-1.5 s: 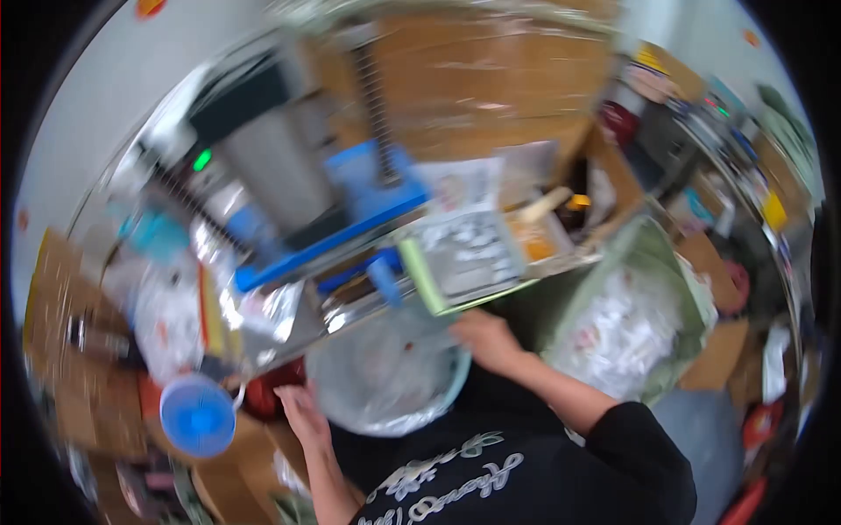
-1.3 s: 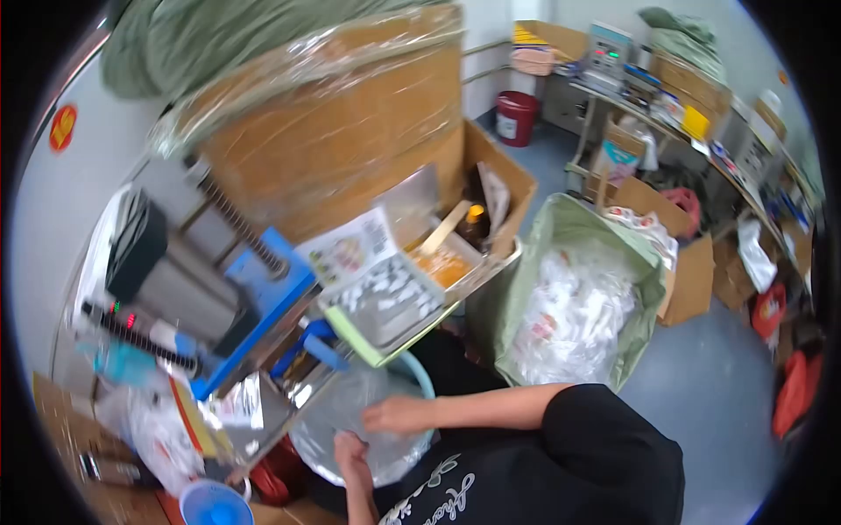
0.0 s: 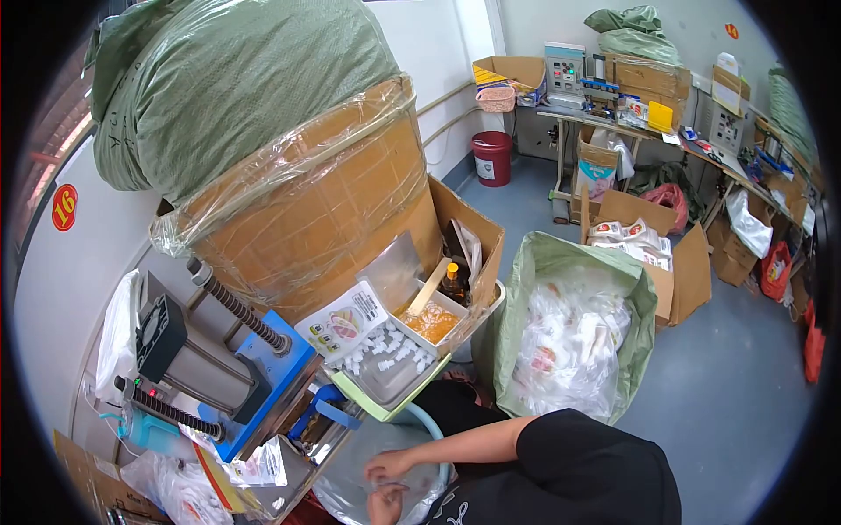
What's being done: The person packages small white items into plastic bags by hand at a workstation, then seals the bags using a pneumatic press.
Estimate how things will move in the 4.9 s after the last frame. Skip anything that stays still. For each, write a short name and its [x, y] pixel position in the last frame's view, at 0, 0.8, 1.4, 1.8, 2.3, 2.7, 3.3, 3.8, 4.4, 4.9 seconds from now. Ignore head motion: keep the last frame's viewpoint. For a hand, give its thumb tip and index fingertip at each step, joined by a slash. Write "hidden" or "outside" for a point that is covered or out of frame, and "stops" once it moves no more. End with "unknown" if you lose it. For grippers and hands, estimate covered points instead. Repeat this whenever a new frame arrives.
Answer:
clear plastic bag filled with pouches: [374, 472] [379, 478] [377, 472] [376, 468] [380, 473] [380, 477] [391, 487] [413, 489] [563, 317] [561, 333]
left hand: [402, 489]/[402, 485] [354, 487]/[359, 482] [375, 474]/[377, 473] [389, 475]/[390, 479] [381, 479]/[373, 481] [348, 505]/[326, 504] [359, 515]/[354, 514] [368, 514]/[359, 512] [361, 515]/[351, 509] [360, 514]/[352, 509]
right hand: [381, 480]/[370, 480] [384, 462]/[384, 460] [383, 468]/[383, 466] [375, 468]/[371, 466] [383, 458]/[379, 456] [389, 492]/[405, 492] [423, 513]/[421, 524] [467, 504]/[468, 513] [540, 225]/[537, 230] [548, 255]/[546, 238]

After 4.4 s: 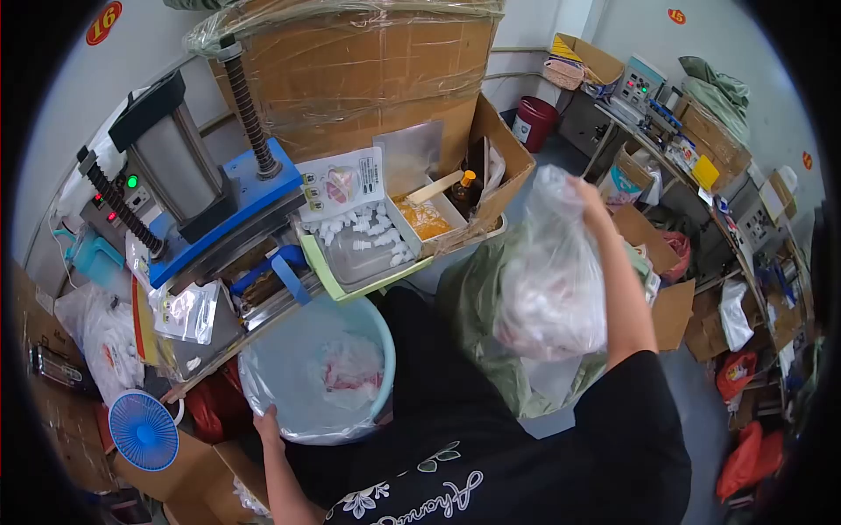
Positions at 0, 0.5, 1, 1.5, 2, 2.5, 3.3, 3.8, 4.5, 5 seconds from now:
clear plastic bag filled with pouches: [552, 278] [539, 298] [542, 302] [547, 290] [548, 283] stops
clear plastic liner bag: [269, 391] [269, 391] [269, 391] [269, 391] [289, 422] [285, 422] [258, 442] [269, 446] [303, 409] [286, 410]
left hand: [273, 407]/[266, 398] [272, 406]/[266, 398] [271, 406]/[266, 401] [273, 406]/[269, 400] [242, 395]/[261, 387] [243, 419]/[240, 418] [235, 456]/[239, 450] [258, 449]/[267, 451] [242, 466]/[246, 467] [233, 462]/[244, 454]
right hand: [568, 181]/[562, 186] [557, 219]/[562, 204] [560, 241]/[569, 236] [524, 323]/[524, 293] [527, 289]/[529, 268] [409, 316]/[398, 310] [329, 439]/[316, 433] [299, 431]/[288, 422] [419, 293]/[417, 292] [370, 383]/[354, 385]

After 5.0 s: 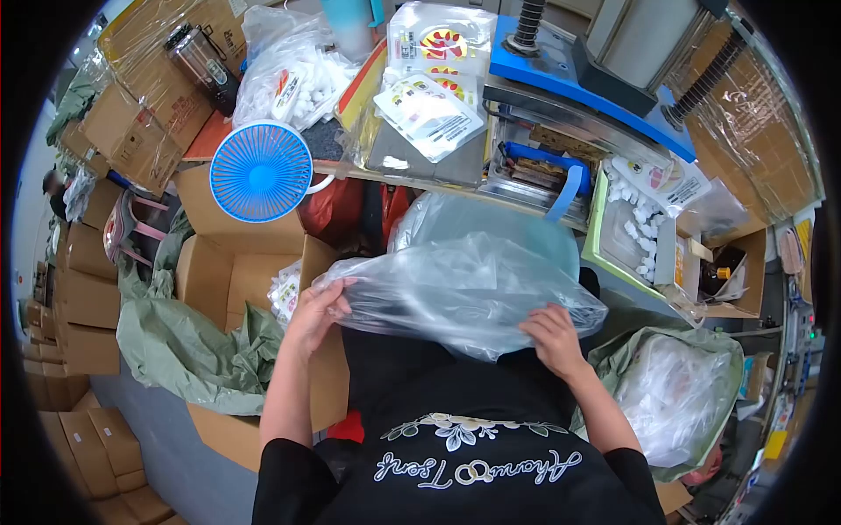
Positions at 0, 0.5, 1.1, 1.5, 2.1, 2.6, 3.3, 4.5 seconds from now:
clear plastic liner bag: [463, 295] [473, 302] [483, 277] [487, 282] [483, 280] stops
printed white pouch: [430, 115] [430, 115] [430, 115] [430, 115] [430, 115] [429, 110] [495, 294] [494, 296]
left hand: [337, 280]/[353, 281] [378, 263]/[380, 264] [403, 200]/[401, 195] [418, 188]/[408, 176] [394, 203]/[394, 204] [434, 135]/[419, 113] [475, 304]/[483, 269] [457, 47]/[463, 1]
right hand: [533, 335]/[525, 326] [548, 343]/[548, 334] [567, 240]/[573, 233] [586, 232]/[591, 228] [516, 299]/[525, 290] [505, 291]/[503, 279] [538, 290]/[537, 285] [539, 283]/[540, 275]

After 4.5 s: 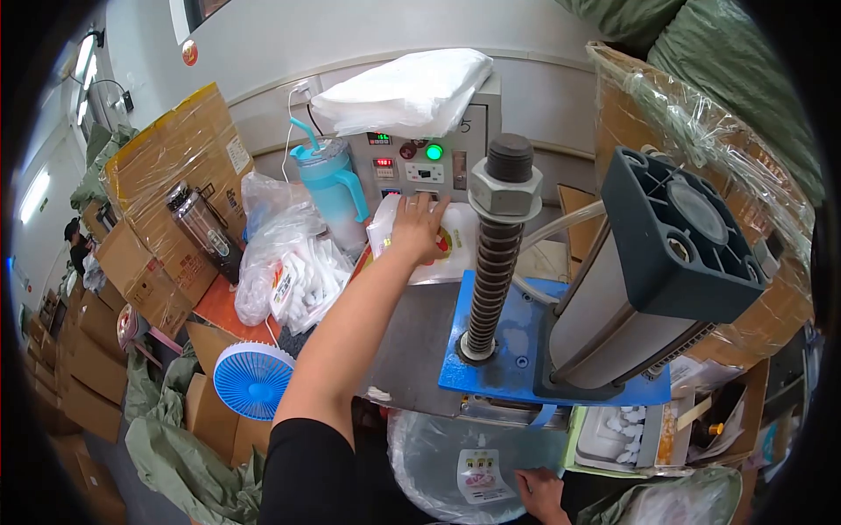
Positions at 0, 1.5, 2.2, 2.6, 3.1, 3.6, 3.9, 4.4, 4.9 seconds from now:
stack of printed pouches: [426, 240] [418, 309] [418, 345] stops
printed white pouch: hidden hidden [415, 367] [420, 397] [452, 435] [488, 472] [491, 471] [515, 448] [509, 486]
handful of white plastic spouts: hidden hidden hidden [627, 418] [643, 417] [540, 464] [533, 451] [613, 437] [602, 444]
left hand: [440, 254]/[443, 195] [428, 305]/[427, 274] [433, 379]/[424, 338] [410, 430]/[421, 409] [443, 458]/[446, 449] [480, 480]/[476, 477] [481, 473]/[479, 473] [509, 432]/[514, 433] [409, 427]/[411, 423]
right hand: [520, 478]/[521, 471] [517, 483]/[516, 481] [623, 447]/[628, 434] [604, 426]/[615, 415] [657, 401]/[645, 399] [520, 464]/[517, 454] [520, 463]/[518, 448] [625, 423]/[615, 404] [606, 434]/[604, 430]

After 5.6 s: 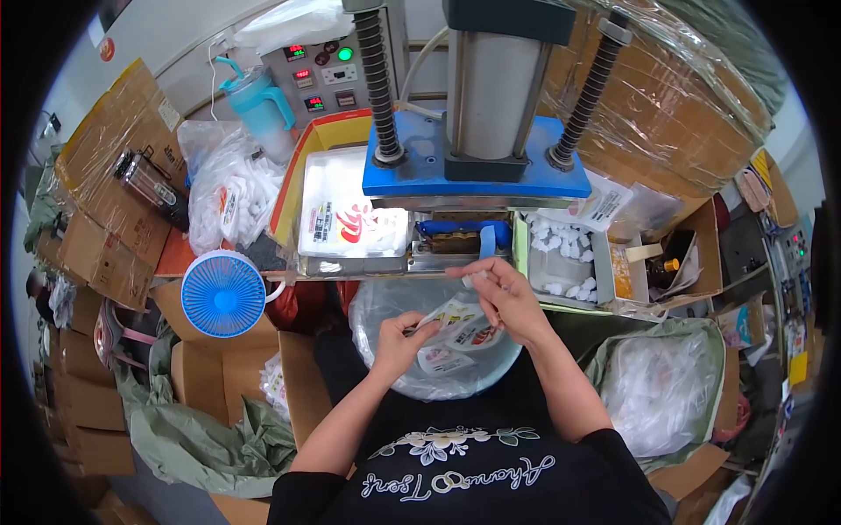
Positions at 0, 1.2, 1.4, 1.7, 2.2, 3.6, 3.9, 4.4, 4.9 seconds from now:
printed white pouch: [451, 318] [461, 278] [461, 278] [461, 278] hidden hidden hidden hidden hidden
printed white pouch: hidden [352, 245] [390, 280] [434, 321] [453, 326] [439, 317] [443, 321] [455, 312] [465, 292]
handful of white plastic spouts: [478, 280] [551, 260] [536, 258] [456, 296] [475, 297] [460, 280] [469, 295] [513, 285] [549, 277]
left hand: [435, 325]/[435, 327] [367, 287]/[366, 265] [394, 300]/[393, 295] [422, 328]/[424, 322] [443, 323]/[441, 326] [431, 321]/[428, 324] [433, 328]/[430, 328] [449, 312]/[450, 316] [454, 263]/[460, 268]
right hand: [476, 277]/[467, 277] [560, 248]/[548, 237] [530, 253]/[527, 247] [457, 298]/[448, 293] [471, 307]/[463, 299] [469, 284]/[463, 273] [475, 296]/[464, 290] [480, 280]/[477, 260] [546, 284]/[552, 263]

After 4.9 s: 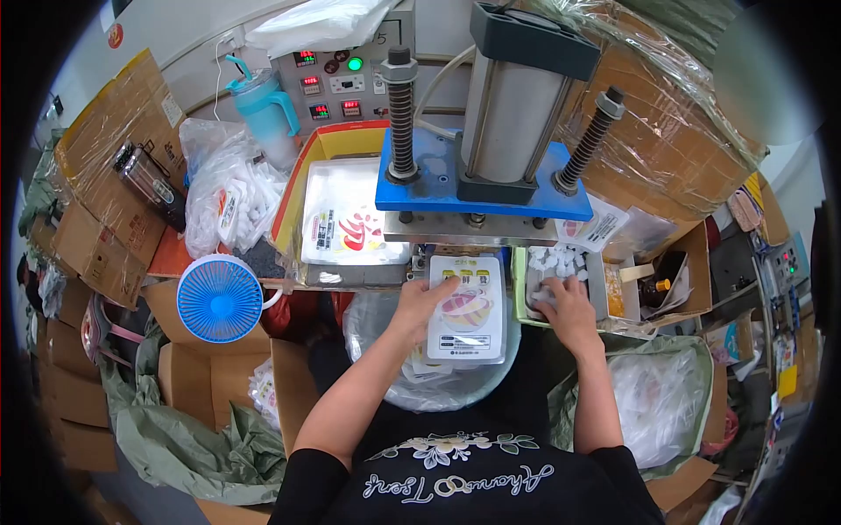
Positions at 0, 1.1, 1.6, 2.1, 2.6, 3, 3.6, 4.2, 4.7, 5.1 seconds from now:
printed white pouch: hidden [430, 319] [448, 338] [469, 307] [463, 299] [463, 299] hidden hidden hidden hidden
printed white pouch: hidden hidden hidden hidden [352, 256] [443, 329] [454, 343] [457, 336] [467, 307] [465, 291]
handful of white plastic spouts: [545, 295] hidden [475, 309] [550, 275] [539, 274] [464, 306] [480, 318] [487, 303] [548, 271] [542, 266]
left hand: [456, 279]/[460, 284] [419, 324]/[414, 326] [436, 341]/[433, 344] [455, 278]/[463, 287] [363, 294]/[363, 280] [426, 334]/[424, 330] [438, 337]/[437, 337] [445, 329]/[443, 330] [452, 272]/[457, 280] [395, 293]/[378, 253]
right hand: [543, 302]/[549, 282] [548, 271]/[545, 266] [462, 312]/[462, 306] [556, 263]/[545, 248] [548, 270]/[540, 260] [470, 306]/[464, 300] [477, 317]/[472, 313] [482, 308]/[473, 300] [558, 264]/[546, 249] [554, 270]/[545, 259]

